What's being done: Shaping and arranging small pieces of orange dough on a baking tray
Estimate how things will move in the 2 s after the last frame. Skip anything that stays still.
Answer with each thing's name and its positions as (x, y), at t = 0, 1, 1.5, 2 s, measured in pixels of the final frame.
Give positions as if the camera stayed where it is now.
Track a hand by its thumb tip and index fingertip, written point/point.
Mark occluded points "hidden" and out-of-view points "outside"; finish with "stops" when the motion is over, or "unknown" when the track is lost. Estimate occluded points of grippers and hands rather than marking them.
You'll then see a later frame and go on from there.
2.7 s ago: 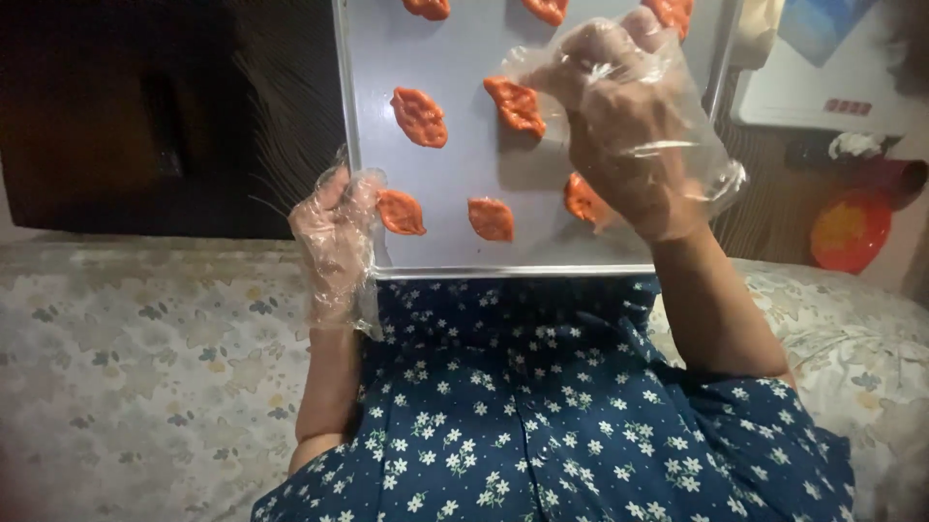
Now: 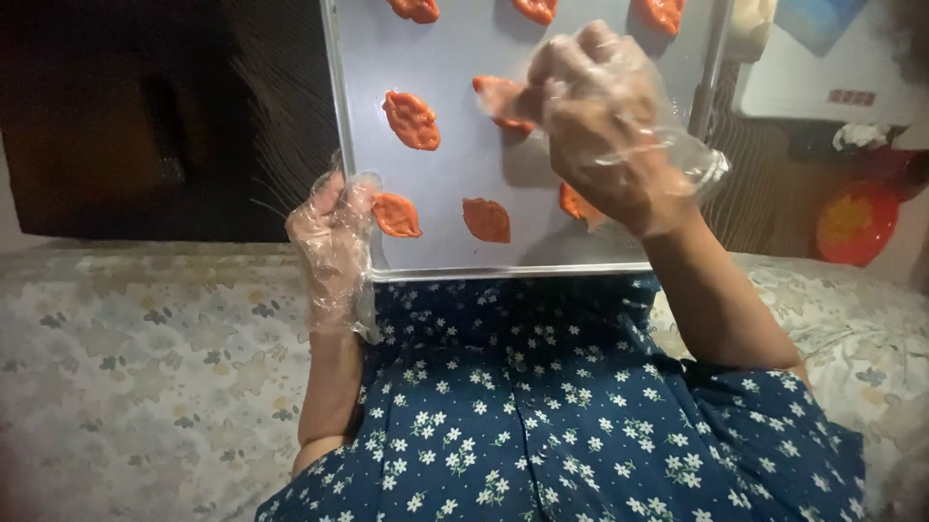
right hand: (529, 81)/(527, 116) (557, 98)/(555, 117) (563, 84)/(533, 99) (549, 105)/(522, 86)

